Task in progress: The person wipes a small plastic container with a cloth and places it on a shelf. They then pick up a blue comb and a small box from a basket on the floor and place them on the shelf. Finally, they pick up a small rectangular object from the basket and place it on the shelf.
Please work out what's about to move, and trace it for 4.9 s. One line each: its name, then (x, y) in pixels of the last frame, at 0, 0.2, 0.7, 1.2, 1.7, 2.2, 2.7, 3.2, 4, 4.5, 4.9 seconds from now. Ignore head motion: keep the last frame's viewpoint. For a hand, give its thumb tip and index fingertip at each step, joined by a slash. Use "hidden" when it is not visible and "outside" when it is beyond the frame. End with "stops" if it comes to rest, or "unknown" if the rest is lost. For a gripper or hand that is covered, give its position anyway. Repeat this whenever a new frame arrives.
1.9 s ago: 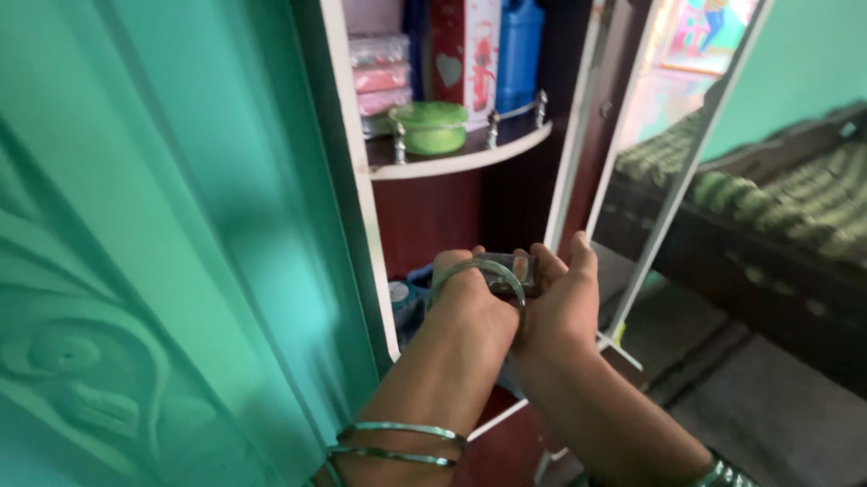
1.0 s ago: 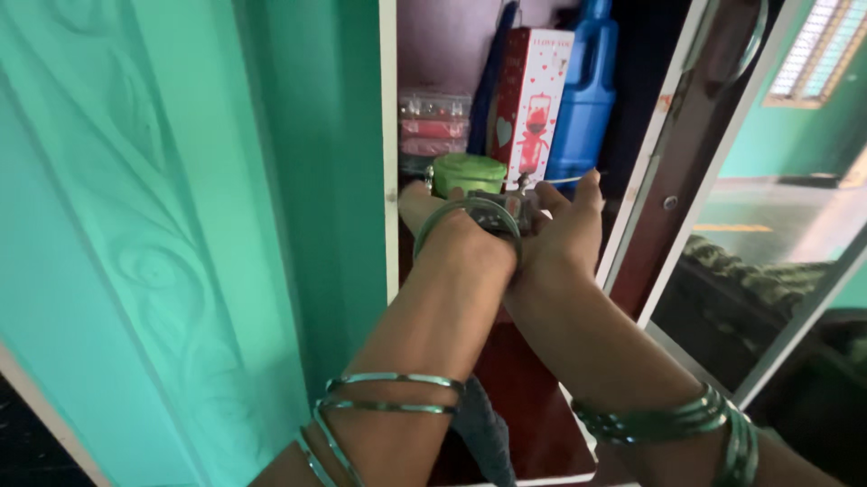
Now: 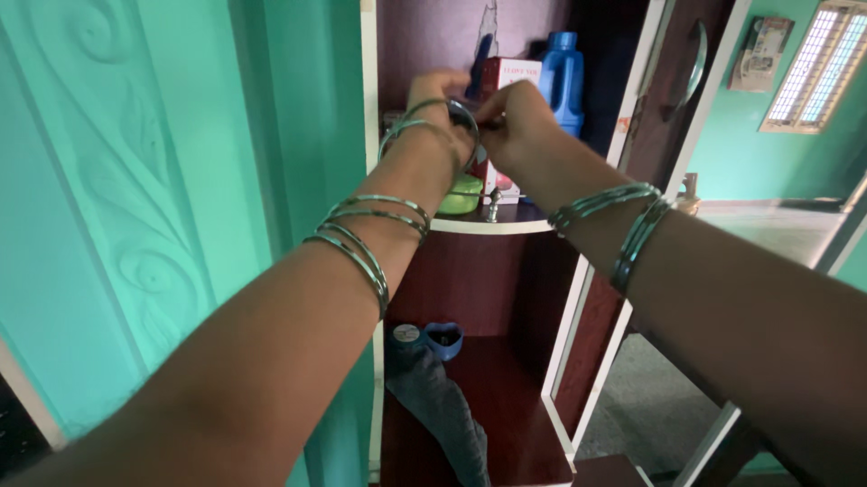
small clear plastic box: (469, 111) (466, 125) (439, 101) (434, 104) (418, 117) (424, 114) (421, 114) (403, 112) (414, 110) (411, 114) (409, 117)
left hand: (458, 71)/(462, 89) (462, 106)/(461, 104) (439, 106)/(428, 87) (431, 106)/(422, 94) (434, 121)/(421, 104) (421, 113)/(403, 107) (416, 108)/(391, 106) (398, 109)/(374, 103) (401, 117)/(414, 93) (402, 124)/(413, 94) (400, 127)/(408, 94)
right hand: (486, 110)/(478, 102) (476, 114)/(467, 104) (458, 118)/(466, 85) (451, 119)/(456, 92) (443, 133)/(447, 107) (438, 121)/(441, 102) (443, 115)/(443, 107) (426, 124)/(422, 105) (428, 121)/(423, 95) (419, 143)/(413, 109) (417, 140)/(412, 107)

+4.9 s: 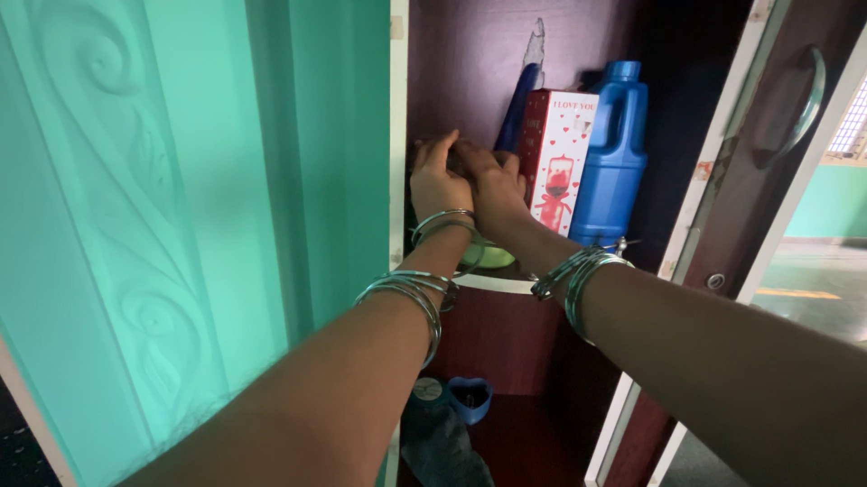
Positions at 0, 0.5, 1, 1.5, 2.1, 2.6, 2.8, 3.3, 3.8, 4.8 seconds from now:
small clear plastic box: (454, 158) (454, 159) (455, 157) (457, 156) (453, 155) (446, 156) (443, 157) stops
left hand: (442, 169)/(454, 132) (443, 170)/(454, 134) (453, 169)/(455, 134) (446, 168)/(454, 137) (444, 167)/(452, 127) (456, 168)/(447, 128) (452, 161)/(454, 119) (465, 167)/(467, 121) (466, 187)/(468, 143) (599, 399)/(619, 337)
right hand: (461, 184)/(457, 146) (468, 185)/(462, 135) (466, 187)/(464, 130) (477, 173)/(471, 141) (458, 189)/(458, 133) (469, 156)/(470, 143) (459, 187)/(462, 131) (470, 179)/(469, 136) (449, 210)/(455, 164) (627, 452)/(688, 411)

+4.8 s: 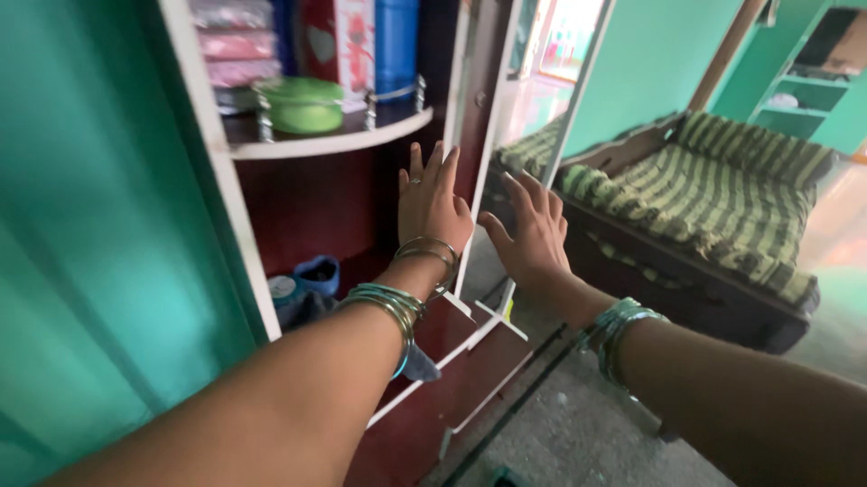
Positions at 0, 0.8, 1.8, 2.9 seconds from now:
left hand: (453, 199)/(453, 146) (533, 419)/(534, 380) outside/(507, 480) outside
right hand: (483, 221)/(509, 176) (585, 465)/(592, 429) outside outside

